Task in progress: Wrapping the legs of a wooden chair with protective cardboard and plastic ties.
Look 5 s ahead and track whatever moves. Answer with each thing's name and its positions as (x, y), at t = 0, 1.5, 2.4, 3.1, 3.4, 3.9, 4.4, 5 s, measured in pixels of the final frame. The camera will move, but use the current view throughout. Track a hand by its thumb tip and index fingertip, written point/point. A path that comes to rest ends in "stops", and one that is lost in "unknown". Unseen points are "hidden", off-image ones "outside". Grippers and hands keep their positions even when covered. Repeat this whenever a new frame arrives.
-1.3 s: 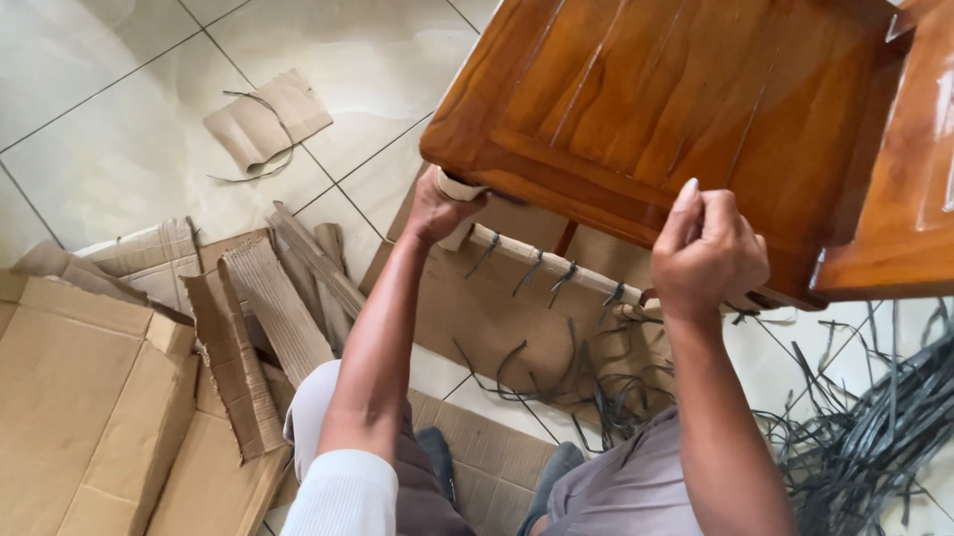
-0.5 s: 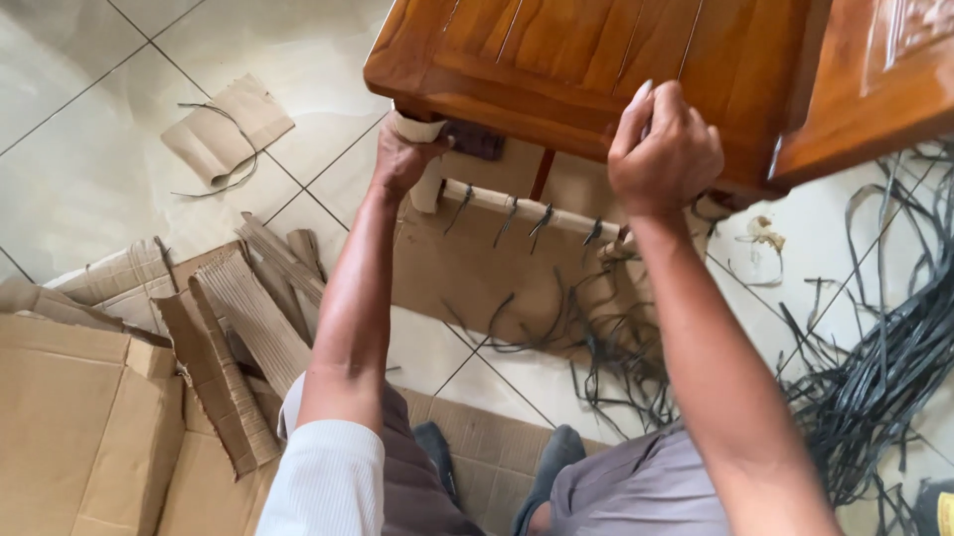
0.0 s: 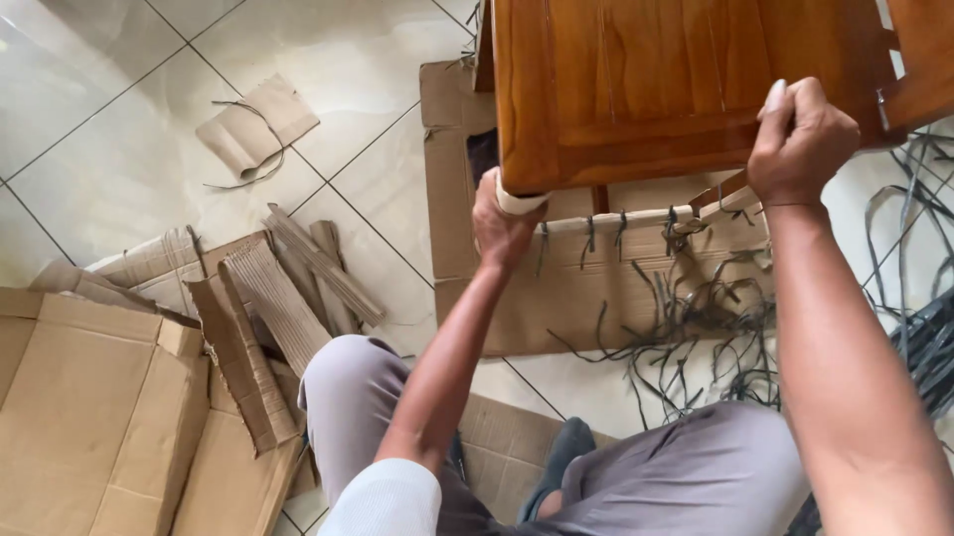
varnished wooden chair: (671, 67) (646, 110) stops
rolled cardboard sleeve: (517, 201) (549, 255) (544, 258) (544, 258) (548, 248) stops
black plastic tie: hidden (631, 301) (598, 309) (615, 267) (581, 268) stops
small metal snips: hidden (646, 318) (623, 295) (598, 331) stops
left hand: (549, 194)/(508, 171) (582, 268)/(504, 215) (603, 312)/(602, 305) (563, 284)/(517, 258) (568, 265)/(518, 212) (580, 246)/(526, 203) (571, 254)/(536, 217) (576, 255)/(559, 222)
right hand: (791, 93)/(777, 121) (637, 317)/(639, 316) (627, 280)/(610, 279) (623, 268)/(618, 263) (556, 268)/(574, 240) (559, 254)/(588, 231) (541, 254)/(577, 226) (568, 270)/(589, 232)

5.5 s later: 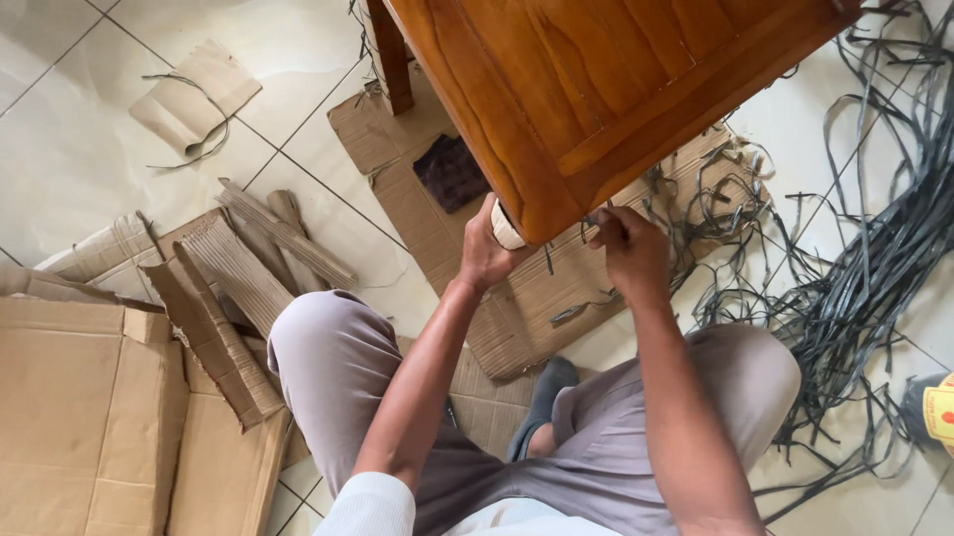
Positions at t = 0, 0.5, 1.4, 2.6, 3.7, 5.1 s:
black plastic tie: (590, 225) (549, 222) (471, 218) (462, 226) (493, 257) (523, 248)
left hand: (544, 238)/(519, 198) (550, 242)/(531, 194) (540, 257)/(525, 194) (487, 217)/(492, 207) (504, 247)/(506, 251) (529, 272)/(526, 264)
right hand: (608, 216)/(600, 211) (580, 225)/(582, 209) (512, 268)/(521, 208) (510, 249)/(514, 205) (530, 249)/(548, 240) (540, 249)/(537, 258)

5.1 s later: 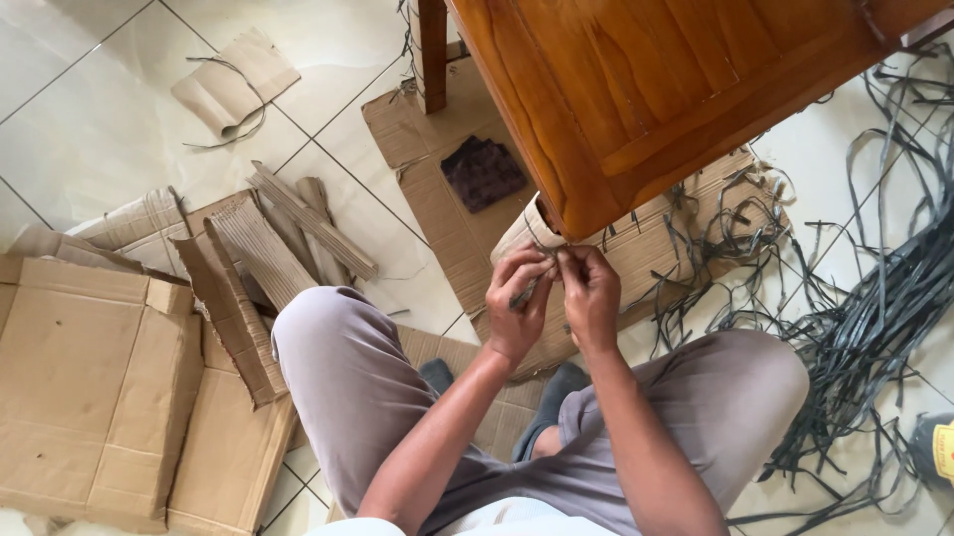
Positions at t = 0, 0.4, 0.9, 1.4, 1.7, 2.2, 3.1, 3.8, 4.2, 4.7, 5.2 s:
left hand: (551, 273)/(548, 265) (547, 285)/(546, 277) (539, 273)/(528, 251) (534, 275)/(530, 271) (531, 279)/(530, 270) (518, 239)/(529, 253) (532, 248)/(536, 252) (540, 269)/(541, 259) (517, 253)/(518, 247) (512, 254)/(518, 245) (519, 278)/(526, 286)
right hand: (562, 252)/(559, 261) (548, 254)/(544, 253) (545, 256)/(540, 261) (550, 266)/(556, 267) (555, 276)/(544, 258) (548, 268)/(552, 265) (554, 257)/(554, 260) (551, 263)/(560, 269) (564, 253)/(574, 244) (582, 259)/(573, 245) (575, 274)/(568, 270)

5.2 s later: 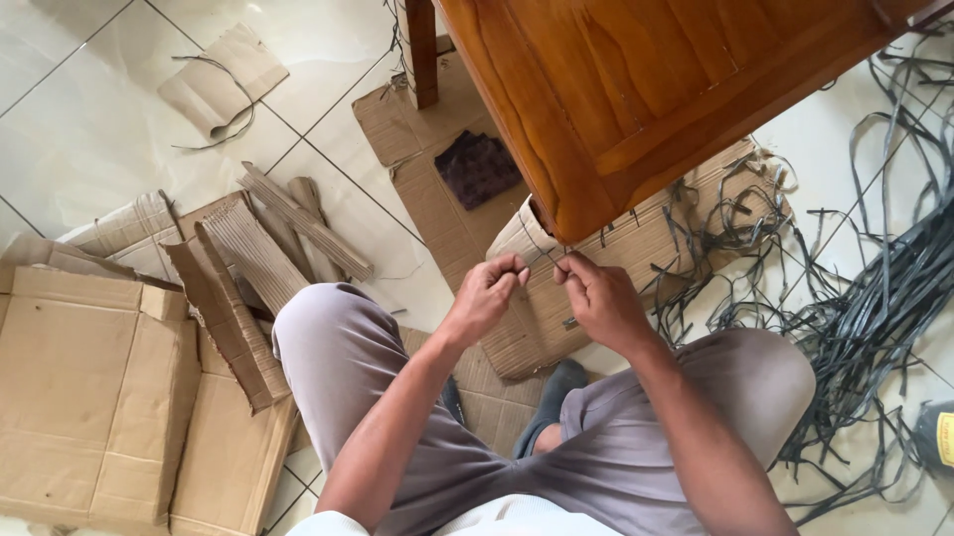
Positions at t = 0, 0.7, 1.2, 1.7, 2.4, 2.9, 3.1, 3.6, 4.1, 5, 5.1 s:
left hand: (513, 279)/(521, 287) (503, 258)/(511, 262) (526, 286)/(535, 272) (525, 281)/(532, 267) (525, 251)/(523, 249) (525, 256)/(524, 254) (526, 257)/(526, 253) (525, 259)/(525, 250) (523, 252)/(527, 249) (523, 246)/(523, 247) (523, 242)/(523, 244)
right hand: (570, 275)/(563, 272) (581, 254)/(580, 257) (557, 265)/(544, 252) (544, 261)/(541, 248) (545, 263)/(541, 250) (542, 257)/(551, 255) (542, 258)/(548, 251) (538, 266)/(539, 254) (541, 264)/(540, 254) (546, 265)/(553, 260) (549, 264)/(557, 263)

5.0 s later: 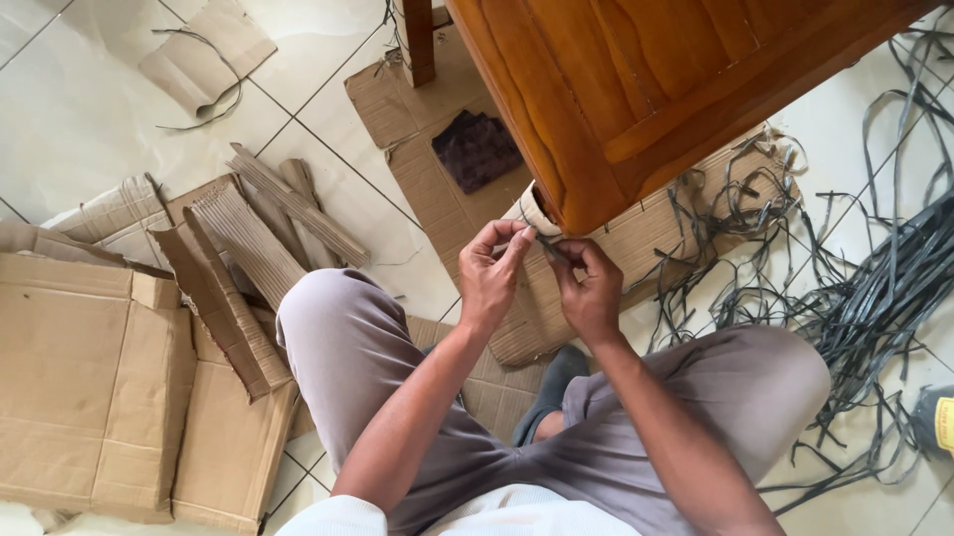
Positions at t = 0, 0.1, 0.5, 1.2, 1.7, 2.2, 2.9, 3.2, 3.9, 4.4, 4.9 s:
rolled cardboard sleeve: (531, 213) (531, 213) (531, 213) (531, 213) (531, 213) (531, 213) (531, 213) (531, 213) (519, 232) (519, 223) (517, 222)
black plastic tie: hidden hidden hidden hidden hidden (571, 300) (556, 290) (557, 281) (563, 247) (539, 271) (554, 295)
small metal snips: hidden hidden hidden hidden (582, 306) (590, 295) (562, 293) hidden hidden hidden hidden
left hand: (528, 233)/(528, 235) (528, 229)/(528, 231) (529, 228)/(527, 232) (541, 245)/(526, 246) (546, 254)/(531, 260) (577, 301)/(568, 291) (557, 275)/(553, 282) (556, 293)/(557, 286) (528, 265)/(489, 215) (543, 237)/(519, 210) (525, 248)/(520, 207)
right hand: (551, 253)/(558, 248) (555, 252)/(562, 251) (551, 261)/(556, 258) (549, 273)/(547, 263) (586, 285)/(591, 278) (603, 291)/(619, 275) (562, 301)/(561, 303) (577, 285)/(574, 293) (555, 245)/(563, 227) (516, 257)/(536, 236) (504, 251)/(520, 210)

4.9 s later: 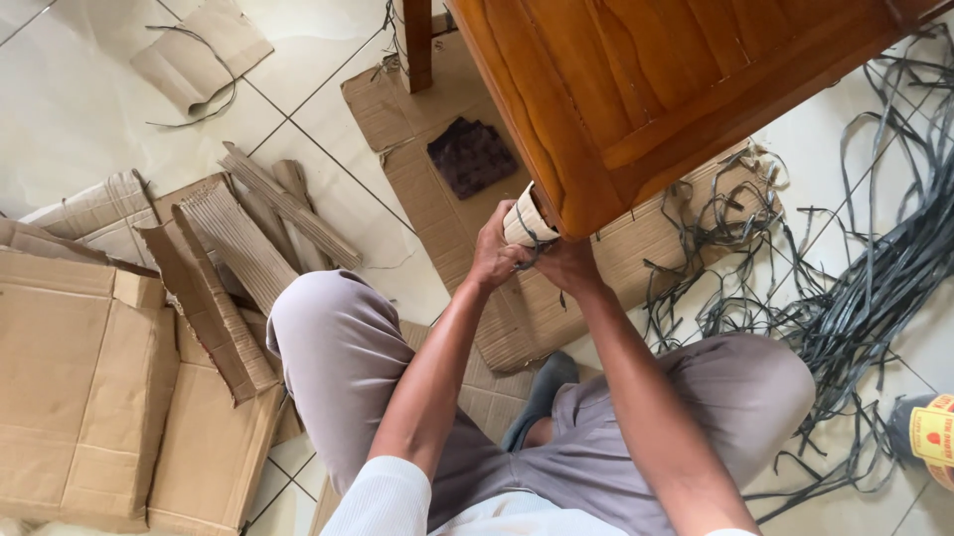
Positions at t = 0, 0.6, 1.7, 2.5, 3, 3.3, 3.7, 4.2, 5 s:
black plastic tie: (560, 295) (548, 286) (491, 181) (495, 245) (518, 250) (518, 251) stops
left hand: (531, 249)/(526, 208) (530, 235)/(509, 207) (508, 187)/(515, 189) (511, 243)/(512, 234) (522, 253)/(521, 248) (524, 265)/(518, 262) (530, 272)/(523, 267) (520, 269)/(516, 271) (529, 276)/(524, 276)
right hand: (511, 250)/(527, 210) (506, 243)/(522, 210) (511, 237)/(523, 207) (527, 247)/(561, 228) (538, 257)/(534, 258) (534, 255)/(531, 254) (530, 250)/(531, 251) (560, 259)/(559, 262) (545, 263)/(545, 262)

